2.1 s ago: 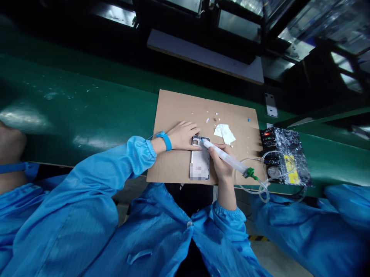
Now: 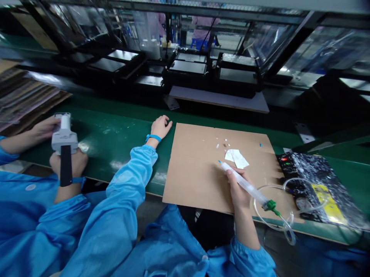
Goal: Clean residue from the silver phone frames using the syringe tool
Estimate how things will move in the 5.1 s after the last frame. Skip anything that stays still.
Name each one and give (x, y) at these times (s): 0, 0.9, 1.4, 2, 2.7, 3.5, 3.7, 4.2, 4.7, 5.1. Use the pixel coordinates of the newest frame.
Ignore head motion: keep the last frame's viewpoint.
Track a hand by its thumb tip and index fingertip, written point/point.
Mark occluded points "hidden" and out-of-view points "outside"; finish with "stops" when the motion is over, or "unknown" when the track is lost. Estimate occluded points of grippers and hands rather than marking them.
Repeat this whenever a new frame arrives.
translucent syringe tool with green cap: (246, 185) (259, 189) (253, 187) (246, 189) (252, 190) (254, 189) (254, 189) (249, 187) (250, 188) (244, 189)
silver phone frame: hidden hidden hidden hidden (134, 105) (159, 113) (166, 115) (216, 170) (211, 177) (213, 186)
left hand: (169, 122)/(168, 121) (176, 126)/(172, 124) (179, 128)/(173, 125) (180, 128)/(174, 125) (174, 125)/(170, 121) unknown
right hand: (227, 169)/(229, 170) (244, 172)/(246, 173) (237, 172)/(240, 169) (235, 176)/(235, 170) (237, 175)/(241, 172) unknown

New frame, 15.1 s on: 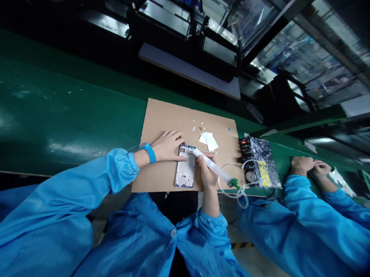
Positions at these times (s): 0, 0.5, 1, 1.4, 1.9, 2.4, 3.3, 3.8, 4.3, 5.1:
translucent syringe tool with green cap: (214, 167) (229, 175) (230, 175) (224, 171) (216, 168) (218, 168) (222, 169) (222, 168) (216, 165) (210, 162)
silver phone frame: (186, 166) (176, 130) (169, 88) (189, 94) stops
silver phone frame: hidden hidden hidden hidden (103, 49) (103, 49) (83, 52) (181, 145) (188, 152) (183, 161)
left hand: (186, 159)/(183, 146) (169, 121)/(168, 113) (151, 82)/(145, 78) (164, 104)/(163, 103) (165, 107)/(164, 107) (165, 107)/(165, 108) (94, 73)/(70, 57) (158, 142)/(165, 124) (187, 146)/(183, 134) (186, 155)/(182, 142)
right hand: (199, 154)/(201, 157) (220, 158)/(218, 158) (226, 159)/(220, 159) (222, 157)/(218, 153) (211, 155)/(210, 153) (211, 156)/(211, 154) stops

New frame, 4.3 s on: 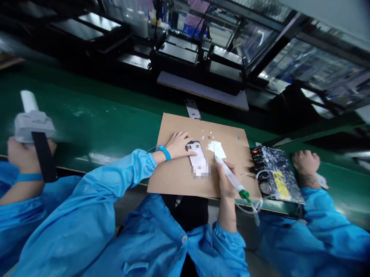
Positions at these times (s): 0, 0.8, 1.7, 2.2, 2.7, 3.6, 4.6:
translucent syringe tool with green cap: (227, 174) (221, 171) (220, 171) (221, 172) (220, 172) (215, 173) (216, 173)
silver phone frame: (198, 158) (193, 168) stops
left hand: (197, 155)/(194, 143) (196, 162)/(193, 150) (196, 163)/(193, 150) (196, 163)/(193, 150) stops

